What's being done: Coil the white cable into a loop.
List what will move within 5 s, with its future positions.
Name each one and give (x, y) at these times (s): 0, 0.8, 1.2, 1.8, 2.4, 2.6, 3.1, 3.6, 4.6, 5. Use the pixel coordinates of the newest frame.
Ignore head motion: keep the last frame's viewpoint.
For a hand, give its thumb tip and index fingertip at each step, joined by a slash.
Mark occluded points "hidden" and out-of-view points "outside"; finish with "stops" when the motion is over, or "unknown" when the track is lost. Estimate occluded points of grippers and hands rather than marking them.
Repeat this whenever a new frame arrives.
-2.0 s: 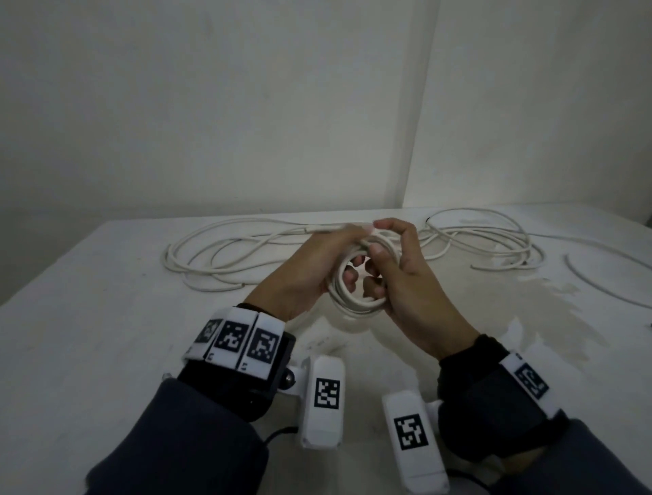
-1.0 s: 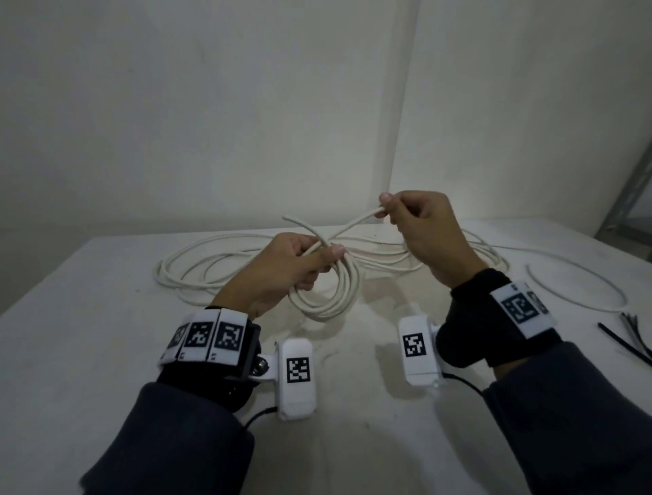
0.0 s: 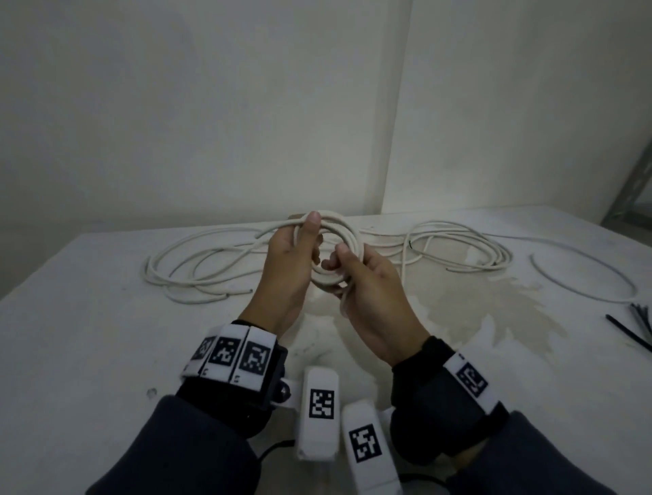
white cable: (331, 249) (355, 254) (337, 267) (338, 272) (334, 273) (332, 266) (317, 241) (332, 236) (365, 236) (380, 245)
left hand: (314, 213)/(325, 233) (313, 253)/(319, 249) (298, 223)/(307, 212) (321, 240)/(336, 228) (319, 227)/(355, 246) (343, 258)/(351, 248) (315, 198)/(318, 198) (317, 197)/(322, 192) (338, 254)/(342, 306) (329, 263)/(338, 261)
right hand: (336, 246)/(330, 257) (375, 243)/(373, 246) (355, 253)/(357, 256) (351, 262)/(340, 255) (343, 272)/(335, 227) (341, 261)/(335, 234) (328, 226)/(337, 214) (336, 213)/(328, 204) (395, 189)/(382, 220) (418, 213)/(407, 230)

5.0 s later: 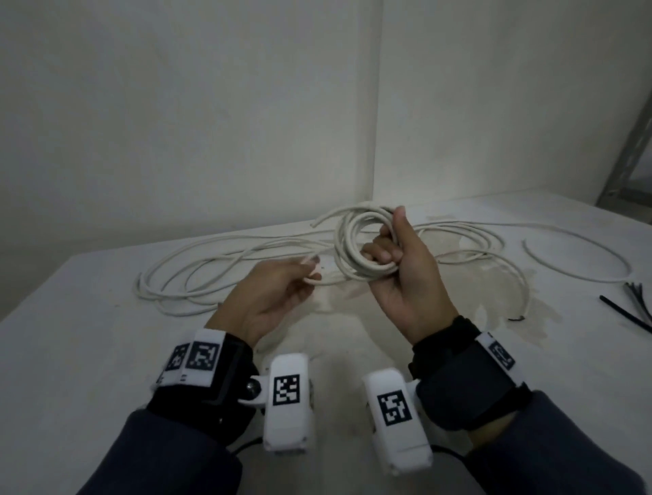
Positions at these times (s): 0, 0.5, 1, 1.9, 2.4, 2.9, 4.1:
white cable: (362, 243) (336, 270) (346, 268) (330, 288) (326, 287) (285, 255) (259, 233)
left hand: (313, 265)/(322, 263) (298, 218)/(312, 204) (311, 246)/(316, 259) (314, 248)/(331, 248) (329, 245)/(351, 237) (278, 208)/(305, 209) (260, 160)/(262, 204)
right hand: (396, 208)/(385, 227) (354, 230)/(353, 252) (363, 228)/(360, 248) (334, 247)/(319, 253) (339, 259)/(353, 246) (294, 242)/(293, 218) (277, 192)/(288, 217)

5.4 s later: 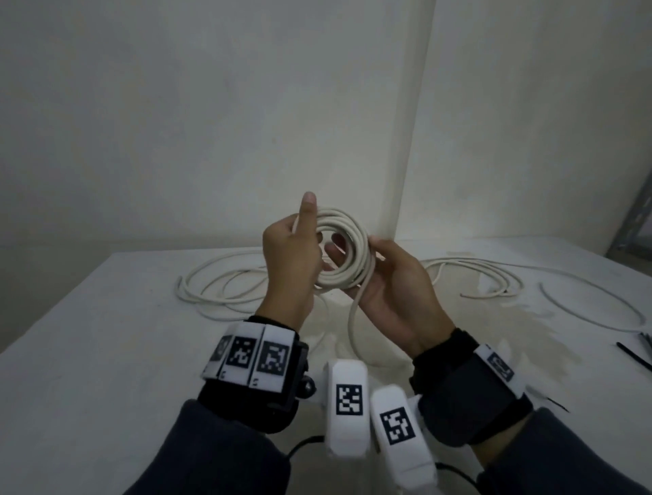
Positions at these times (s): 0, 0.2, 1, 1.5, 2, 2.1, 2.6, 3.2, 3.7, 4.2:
white cable: (340, 250) (349, 262) (409, 257) (425, 256) (388, 267) (384, 268) (362, 295) (364, 308) (365, 312) (340, 291)
left hand: (310, 190)/(324, 232) (321, 205)/(336, 244) (411, 286)/(409, 325) (357, 266)/(347, 279) (341, 236)/(330, 211) (338, 237)/(326, 202) (346, 248)/(370, 243) (383, 277)/(388, 273) (390, 286)/(385, 277) (359, 263)/(354, 259)
right hand: (365, 236)/(336, 233) (375, 236)/(354, 228) (421, 249)/(421, 228) (438, 249)/(440, 229) (402, 256)/(396, 234) (395, 255)/(390, 233) (367, 274)/(356, 258) (366, 282)/(383, 271) (415, 250)/(384, 267) (389, 261)/(380, 259)

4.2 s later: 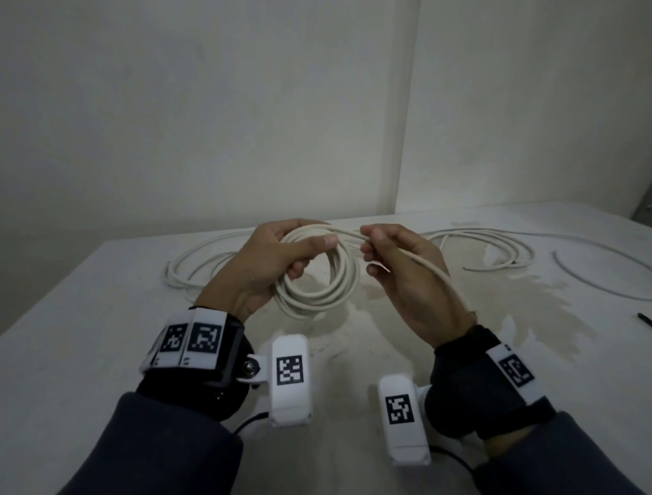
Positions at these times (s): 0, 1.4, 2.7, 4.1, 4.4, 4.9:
white cable: (318, 270) (324, 248) (330, 314) (348, 263) (344, 286) (351, 281)
left hand: (336, 238)/(334, 234) (312, 199)/(317, 219) (373, 259)/(363, 262) (328, 213)/(342, 237) (353, 248)/(357, 246) (348, 243)/(351, 260)
right hand: (372, 235)/(361, 233) (349, 251)/(328, 255) (337, 285)/(332, 265) (356, 250)/(374, 248) (354, 262)/(366, 259) (353, 262)/(362, 239)

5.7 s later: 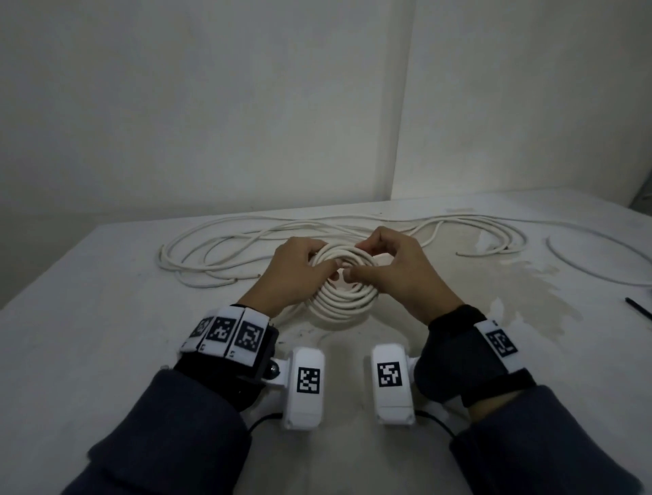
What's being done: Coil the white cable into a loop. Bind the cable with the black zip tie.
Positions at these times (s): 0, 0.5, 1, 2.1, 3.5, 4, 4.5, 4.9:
white cable: (341, 283) (392, 307) (485, 322) (486, 322) (308, 330) stops
black zip tie: hidden hidden hidden outside (316, 279) (318, 268) (311, 281) (318, 286)
left hand: (340, 260)/(343, 267) (390, 249)/(413, 262) (479, 265)/(473, 281) (486, 275)/(478, 289) (298, 263)/(315, 286) (307, 276)/(304, 287) (302, 267)/(310, 290) (309, 278)/(313, 301)
right hand: (344, 276)/(358, 260) (394, 282)/(402, 273) (493, 276)/(490, 270) outside (314, 286)/(323, 266) (317, 301)/(312, 282) (310, 320)/(308, 301) (305, 317)/(310, 300)

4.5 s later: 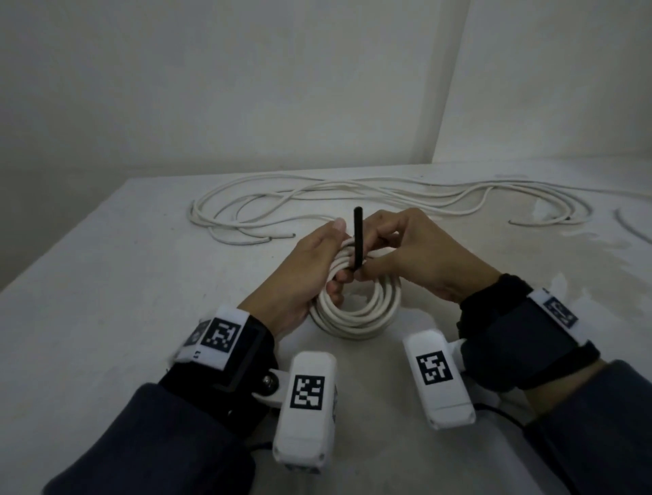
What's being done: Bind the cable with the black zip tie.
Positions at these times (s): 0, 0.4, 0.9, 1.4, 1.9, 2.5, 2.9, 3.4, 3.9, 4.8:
white cable: (356, 294) (353, 296) (351, 292) (354, 290) (355, 292) (357, 292) (358, 291) (364, 297) (377, 308) (366, 298)
black zip tie: (358, 240) (365, 246) (363, 232) (365, 244) (364, 246) (365, 248) (366, 246) (367, 253) (389, 248) (373, 234)
left hand: (347, 225)/(356, 250) (354, 237)/(358, 262) (347, 236)/(353, 252) (346, 231)/(359, 246) (348, 229)/(366, 239) (351, 228)/(376, 229) (351, 227)/(373, 226) (360, 227)/(382, 239) (377, 237)/(401, 260) (372, 228)/(368, 253)
right hand: (355, 282)/(354, 261) (349, 278)/(356, 261) (362, 219)/(357, 224) (362, 231)/(356, 217) (361, 240)/(350, 217) (361, 237)/(355, 221) (362, 231)/(356, 217) (362, 224)/(364, 216) (397, 203)/(403, 213) (373, 235)/(371, 239)

